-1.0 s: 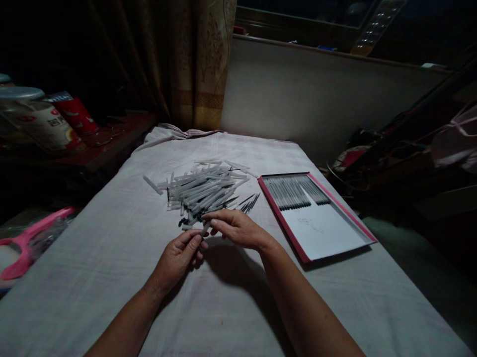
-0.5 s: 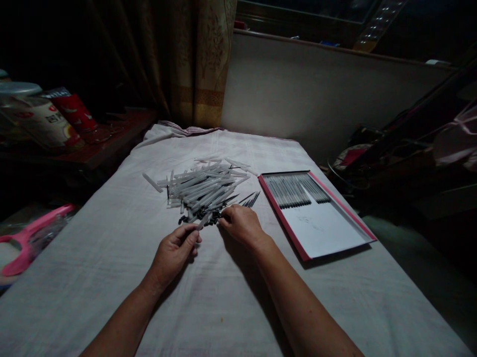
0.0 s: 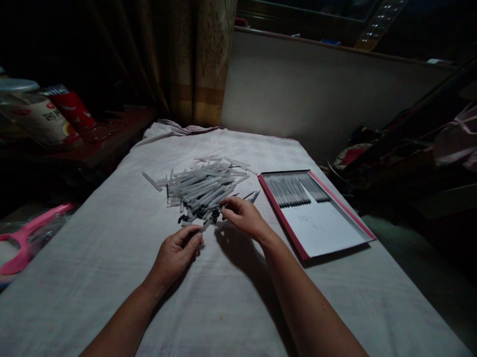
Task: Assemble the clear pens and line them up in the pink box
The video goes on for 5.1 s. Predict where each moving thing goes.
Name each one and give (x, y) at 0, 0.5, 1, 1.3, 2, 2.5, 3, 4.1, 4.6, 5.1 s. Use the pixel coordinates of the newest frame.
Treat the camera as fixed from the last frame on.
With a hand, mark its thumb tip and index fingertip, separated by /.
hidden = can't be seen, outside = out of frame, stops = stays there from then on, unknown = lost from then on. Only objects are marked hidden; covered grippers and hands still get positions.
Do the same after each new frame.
small black pen end plug: (221, 207) (212, 216) (212, 218) (212, 219) (214, 224) (214, 224) (216, 225) hidden hidden hidden
left hand: (203, 236)/(202, 231) (203, 235)/(202, 231) (204, 235)/(203, 232) (204, 235)/(204, 232) (204, 238)/(206, 233) (203, 237)/(205, 233) (203, 238)/(205, 234) (202, 238)/(204, 233) (201, 238)/(205, 233) (190, 229)/(195, 223)
right hand: (221, 212)/(215, 209) (213, 220)/(209, 216) (215, 222)/(207, 220) (213, 223)/(206, 221) (217, 225)/(212, 224) (217, 226)/(213, 225) (216, 226)/(215, 229) (212, 222)/(220, 234) (210, 222)/(221, 236) (226, 228)/(224, 233)

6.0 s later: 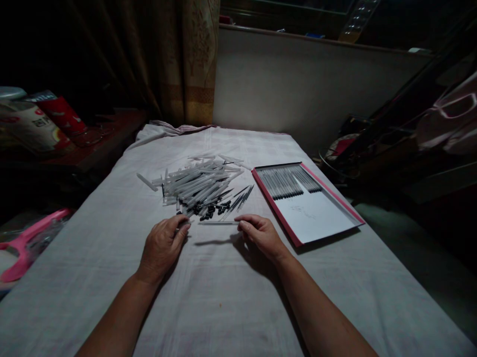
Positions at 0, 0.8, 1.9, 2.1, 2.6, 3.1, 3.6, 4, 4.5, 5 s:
clear plastic pen: (219, 223) (218, 233) (217, 234) (217, 227) (217, 231) (214, 233) (232, 209) (302, 181) (297, 179) (296, 179)
left hand: (186, 225)/(187, 221) (204, 238)/(206, 236) (209, 236)/(207, 232) (203, 230)/(203, 226) (204, 230)/(204, 227) (204, 233)/(203, 231) (199, 227)/(198, 216) (199, 226)/(198, 218) stops
right hand: (237, 223)/(233, 222) (229, 237)/(226, 239) (229, 235)/(224, 241) (233, 231)/(227, 232) (232, 234)/(225, 233) (228, 236)/(222, 239) (251, 214)/(245, 215) (311, 181)/(307, 179) (301, 183)/(299, 181) (302, 185)/(298, 181)

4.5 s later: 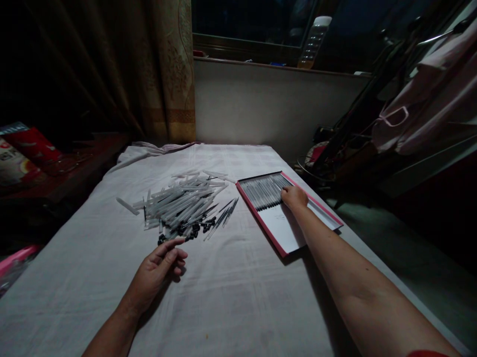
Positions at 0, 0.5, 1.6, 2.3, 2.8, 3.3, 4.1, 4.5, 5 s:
right hand: (283, 192)/(282, 190) (284, 194)/(281, 190) (255, 198)/(253, 199) (272, 204)/(271, 198) (282, 205)/(278, 199) (276, 207)/(272, 202) (251, 202)/(249, 198) (264, 209)/(262, 208) (259, 210)/(263, 212)

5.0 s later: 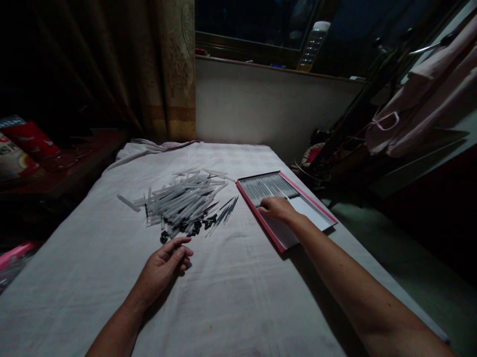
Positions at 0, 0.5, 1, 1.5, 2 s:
clear empty pen barrel: hidden hidden (208, 203) (209, 207) (197, 239)
right hand: (258, 208)/(263, 210) (259, 202)/(263, 204) (213, 203)/(209, 201) (215, 204)/(216, 205) (211, 233)/(209, 235)

